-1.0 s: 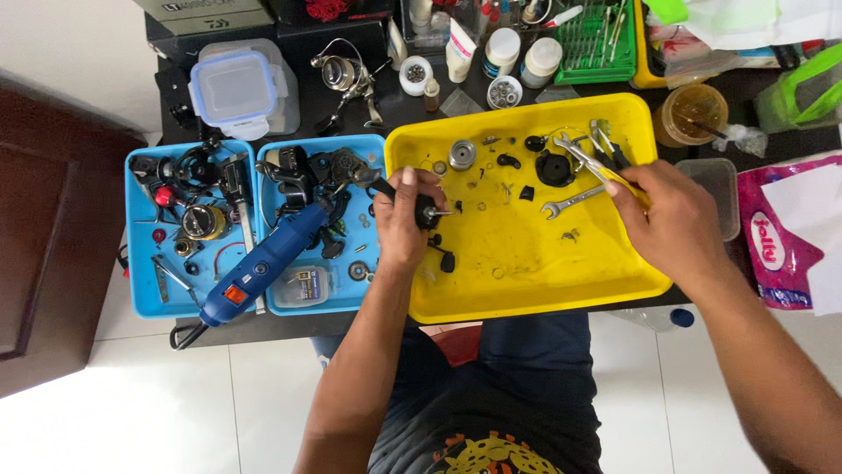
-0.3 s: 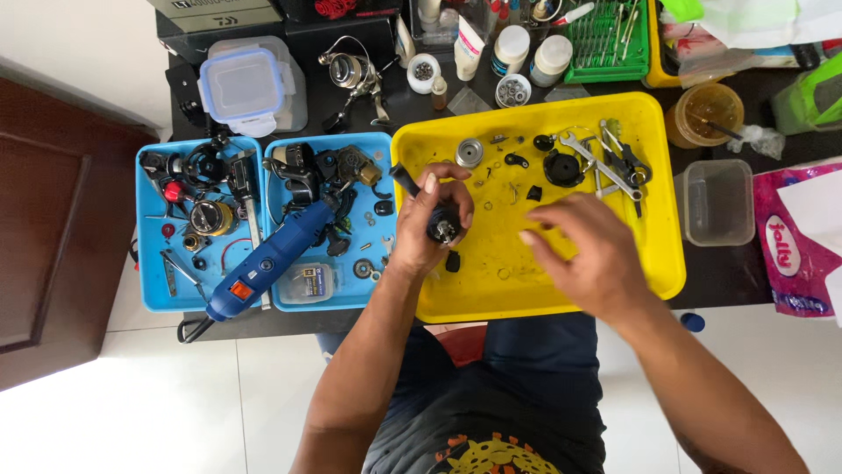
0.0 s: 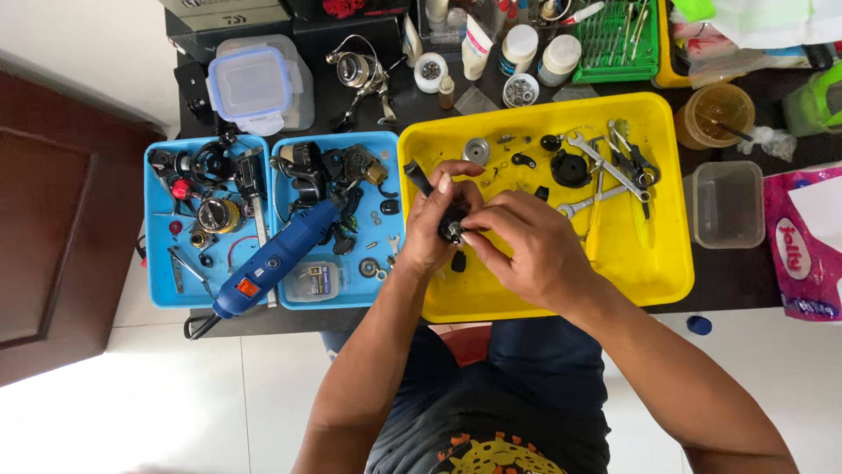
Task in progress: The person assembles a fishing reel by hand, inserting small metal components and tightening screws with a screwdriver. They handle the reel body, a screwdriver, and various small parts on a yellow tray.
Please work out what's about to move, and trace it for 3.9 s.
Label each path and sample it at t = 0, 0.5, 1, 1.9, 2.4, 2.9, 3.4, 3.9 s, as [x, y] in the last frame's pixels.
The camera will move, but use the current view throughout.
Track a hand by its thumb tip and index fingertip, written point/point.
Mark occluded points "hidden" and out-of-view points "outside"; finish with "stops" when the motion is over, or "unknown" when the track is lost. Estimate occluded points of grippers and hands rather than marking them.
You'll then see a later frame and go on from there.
black fishing reel body: [447, 220] [452, 218] [456, 217] [531, 228] [463, 155] [426, 195] [439, 213] [455, 217]
small metal pinion gear: hidden hidden hidden hidden hidden [435, 199] [446, 222] [460, 224]
left hand: [446, 179]/[476, 168] [454, 177]/[481, 166] [456, 175]/[481, 167] [520, 219]/[552, 189] [492, 162]/[505, 119] [422, 162]/[436, 146] [438, 173]/[458, 158] [451, 177]/[467, 177]
right hand: [469, 231]/[467, 223] [472, 226]/[473, 223] [497, 211]/[492, 205] [519, 201]/[497, 212] [504, 208]/[478, 214] [445, 268]/[428, 265] [507, 201]/[494, 199] [486, 224]/[486, 209]

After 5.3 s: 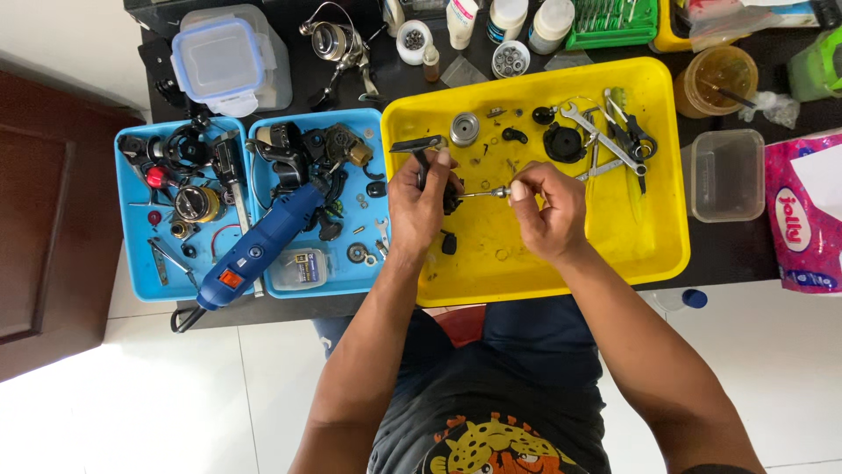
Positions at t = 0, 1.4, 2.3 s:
black fishing reel body: [439, 190] [449, 213] [435, 216]
small metal pinion gear: [501, 192] [483, 188] [466, 180]
small round metal bearing: [508, 191] [498, 182] [547, 147]
left hand: [445, 154]/[456, 171] [474, 191]/[481, 195] [447, 185]/[456, 187]
right hand: [518, 185]/[514, 194] [502, 191]/[494, 171] [549, 164]/[535, 148]

